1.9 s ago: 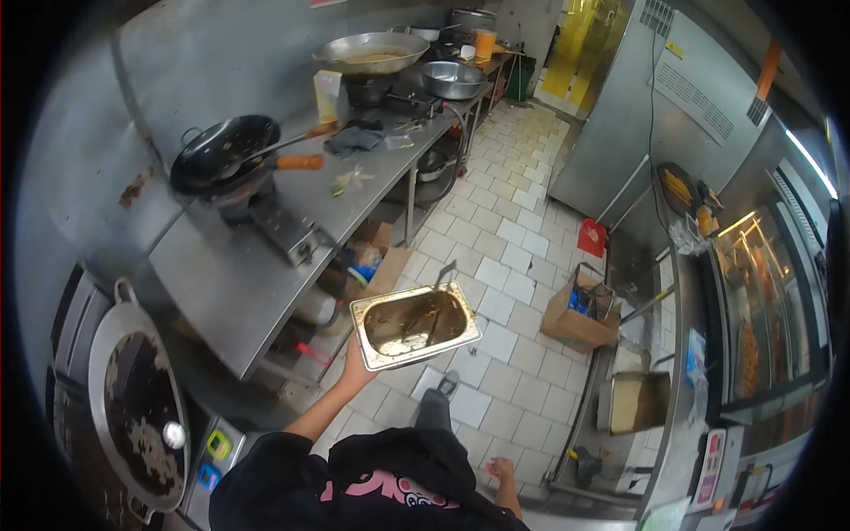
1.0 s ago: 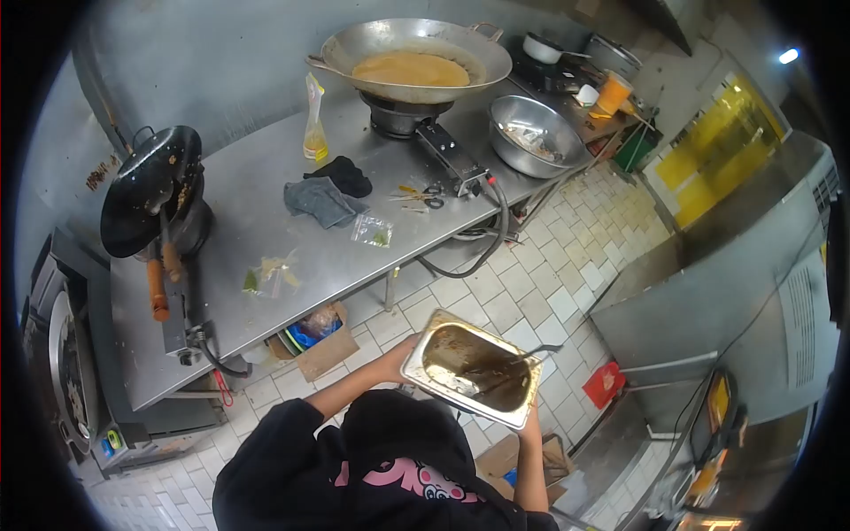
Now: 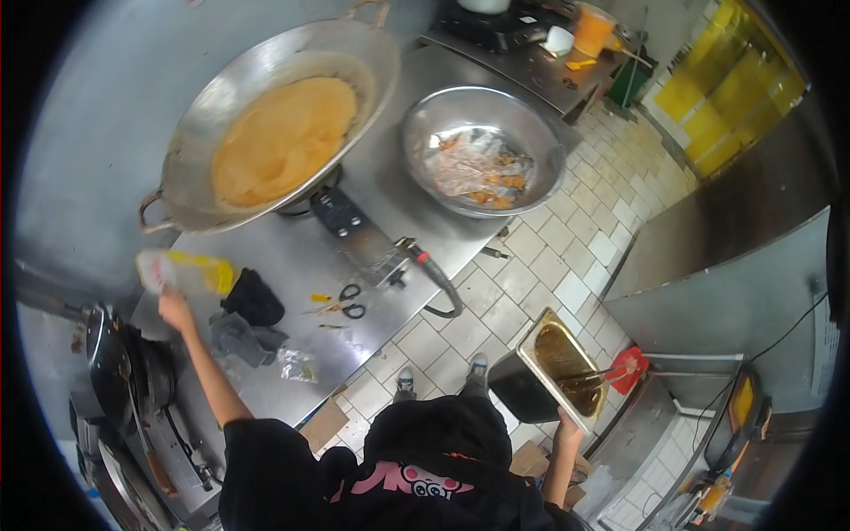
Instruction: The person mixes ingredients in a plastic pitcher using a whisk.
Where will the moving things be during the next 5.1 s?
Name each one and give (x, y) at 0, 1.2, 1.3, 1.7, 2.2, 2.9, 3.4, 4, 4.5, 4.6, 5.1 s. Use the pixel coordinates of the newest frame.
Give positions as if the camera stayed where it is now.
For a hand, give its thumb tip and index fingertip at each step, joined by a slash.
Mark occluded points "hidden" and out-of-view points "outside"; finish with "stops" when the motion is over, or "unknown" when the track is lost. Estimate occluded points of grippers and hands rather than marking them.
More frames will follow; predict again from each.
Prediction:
rectangular steel sauce container: (551, 373) (677, 115) (666, 97) (595, 50) (556, 46) stops
Sovia cooking oil pouch: (186, 272) (617, 50) (625, 41) (633, 65) (613, 57) (642, 74) (652, 90) (665, 118) (686, 162) (687, 157) (628, 91)
dark square grill pan: hidden outside outside outside outside outside outside outside (489, 53) (486, 61) (486, 62)
left hand: (171, 286)/(168, 289) (644, 49)/(629, 53) (646, 42)/(636, 48) (648, 58)/(643, 68) (634, 54)/(626, 62) (661, 69)/(654, 76) (667, 85)/(661, 92) (682, 112)/(676, 122) (702, 156)/(698, 165) (701, 150)/(696, 158) (651, 87)/(641, 92)
right hand: (552, 404)/(582, 386) (673, 131)/(677, 125) (663, 112)/(666, 104) (599, 60)/(598, 50) (573, 58)/(565, 47) (548, 4)/(552, 6) outside outside (531, 58)/(533, 59) (526, 67)/(528, 71) (596, 77)/(586, 83)

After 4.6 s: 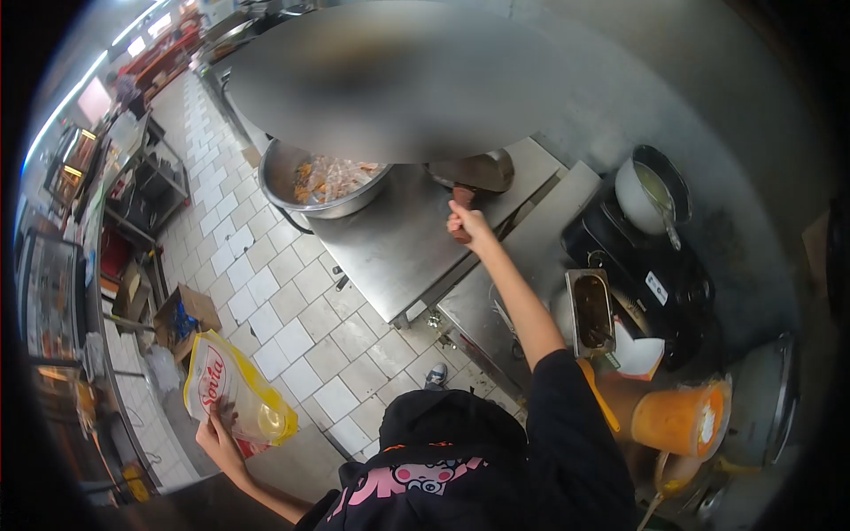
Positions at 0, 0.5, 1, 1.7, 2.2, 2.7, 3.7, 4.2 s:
Sovia cooking oil pouch: (235, 396) (324, 289) (516, 283) (538, 317) (504, 296) (479, 267) (506, 216) (736, 255)
round beige frying pan: (677, 471) (677, 471) (677, 471) (697, 476) (763, 467) (769, 303) (724, 285) (739, 287)
left hand: (211, 405)/(220, 401) (279, 296)/(286, 280) (526, 257)/(507, 234) (566, 285)/(545, 262) (487, 309)/(472, 283) (450, 277)/(438, 260) (469, 201)/(462, 193) (753, 220)/(740, 204)
right hand: (451, 202)/(456, 214) (471, 338)/(462, 321) (671, 510)/(668, 515) (659, 519)/(653, 527) outside (751, 394)/(747, 392) (714, 341)/(698, 345) (700, 362)/(730, 347)

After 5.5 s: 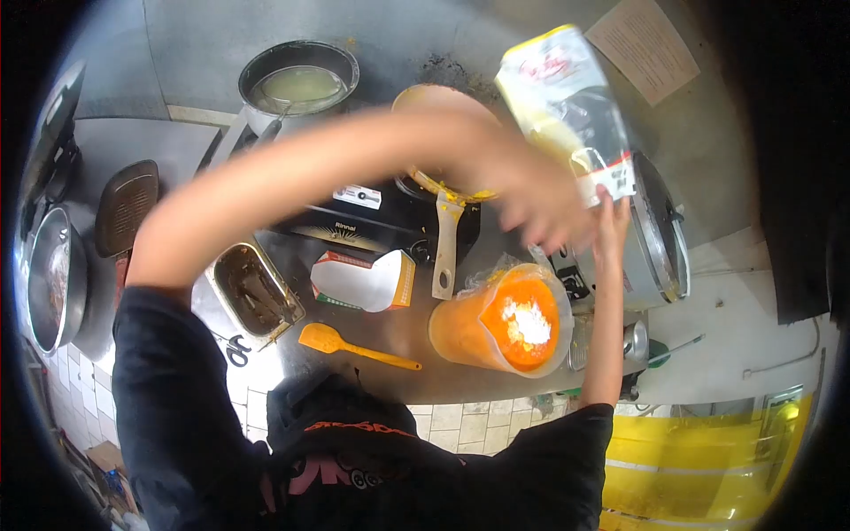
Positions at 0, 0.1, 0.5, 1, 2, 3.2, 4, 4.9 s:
Sovia cooking oil pouch: (566, 117) (552, 138) (545, 153) (559, 161) (566, 168) (629, 198) (581, 349) (587, 334)
left hand: (552, 242)/(563, 245) (437, 327)/(436, 314) (355, 363)/(358, 338) (361, 352)/(365, 330) (346, 354)/(351, 334) (692, 134)/(722, 130) (603, 339)/(611, 341) (345, 424)/(353, 403)
right hand: (603, 187)/(614, 175) (591, 195)/(601, 182) (586, 201)/(597, 188) (591, 213)/(585, 205) (599, 219)/(605, 209) (640, 291)/(616, 256) (534, 451)/(523, 441) (349, 386)/(351, 376)

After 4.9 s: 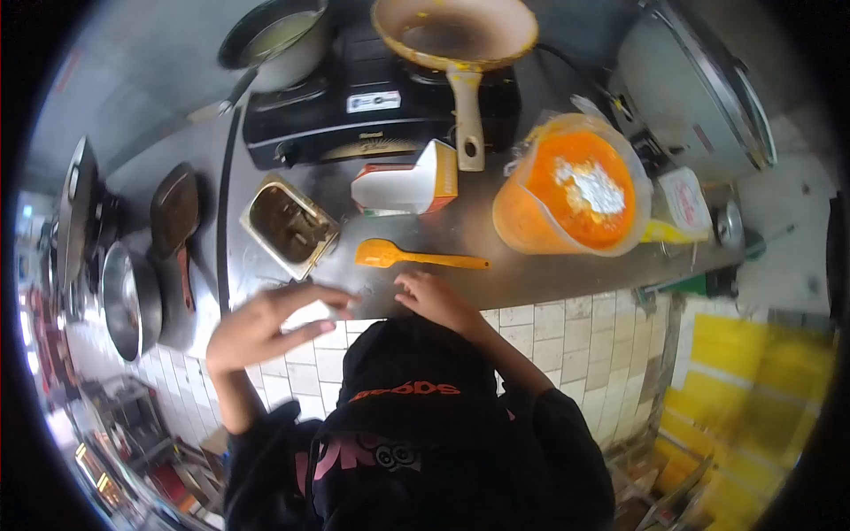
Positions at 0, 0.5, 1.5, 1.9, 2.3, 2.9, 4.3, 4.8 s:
plastic pitcher of egg mixture: (571, 190) (571, 190) (562, 219) (542, 230) (529, 227) (496, 225) (501, 220) (492, 212)
clear plastic wrap: (571, 119) (571, 119) (571, 119) (571, 119) (581, 215) (654, 100) (600, 189) (600, 189)
metal wire whisk: (699, 231) (699, 231) (699, 231) (699, 231) (699, 231) (699, 231) (727, 235) (768, 188)
left hand: (340, 326)/(353, 300) (485, 330)/(492, 328) (622, 301)/(608, 274) (604, 326)/(574, 298) (597, 317)/(591, 314) (552, 307)/(549, 304) (553, 310)/(538, 324) (530, 312)/(521, 312)
right hand: (402, 296)/(404, 285) (544, 311)/(542, 307) (638, 282)/(642, 262) (619, 324)/(616, 304) (656, 227)/(651, 222) (715, 151)/(712, 148) (732, 268)/(725, 267) (802, 255)/(789, 251)

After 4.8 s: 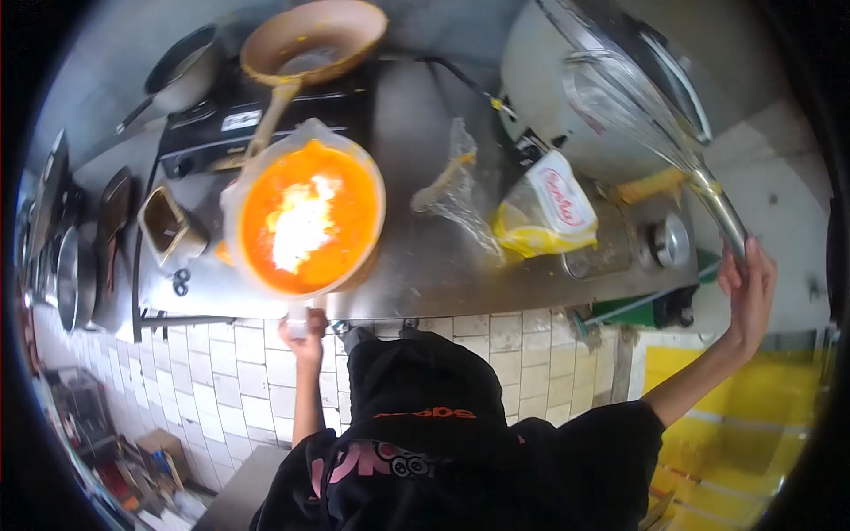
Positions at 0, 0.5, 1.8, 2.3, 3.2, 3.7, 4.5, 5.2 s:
plastic pitcher of egg mixture: (305, 216) (308, 218) (289, 235) (289, 236) (283, 246) (282, 253) (283, 251) (275, 258)
metal wire whisk: (664, 139) (344, 164) (329, 155) (341, 107) (300, 212) (289, 189) (267, 197) (285, 189)
left hand: (313, 317)/(309, 316) (324, 319)/(324, 324) (326, 329)/(319, 327) (325, 331)/(318, 330) (324, 336)/(319, 330) (322, 336)/(321, 327) (325, 337)/(316, 330) (319, 338)/(313, 325)
right hand: (750, 239)/(726, 239) (356, 112)/(369, 107) (292, 64)/(303, 89) outside (243, 141)/(255, 166) (209, 110)/(235, 151) (177, 127)/(203, 166) (214, 139)/(222, 159)

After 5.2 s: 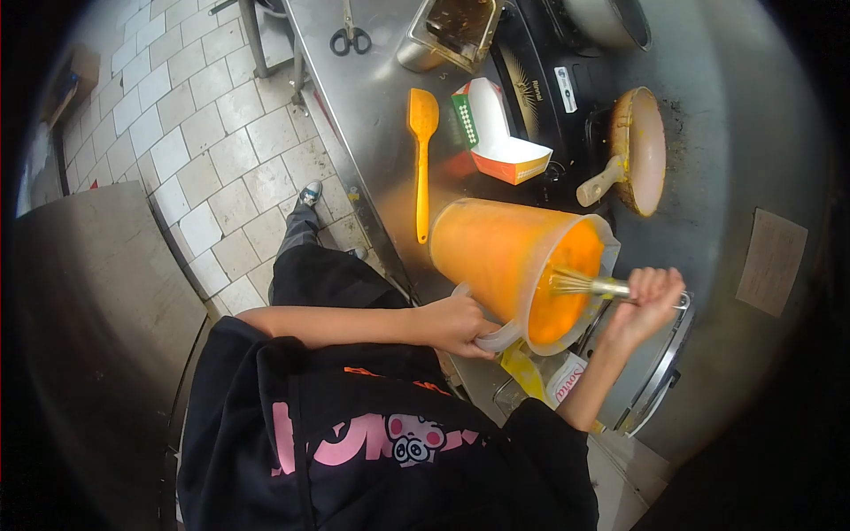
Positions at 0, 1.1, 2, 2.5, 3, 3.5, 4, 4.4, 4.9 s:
metal wire whisk: (599, 285) (584, 304) (584, 298) (587, 285) (589, 276) (587, 286) (655, 342) (618, 290) (631, 308)
right hand: (665, 264)/(654, 283) (659, 297)/(644, 322) (644, 284)/(629, 308) (652, 272)/(637, 294) (646, 263)/(637, 279) (659, 282)/(645, 302) (738, 376)/(715, 399) (686, 314)/(671, 325) (706, 344)/(694, 346)

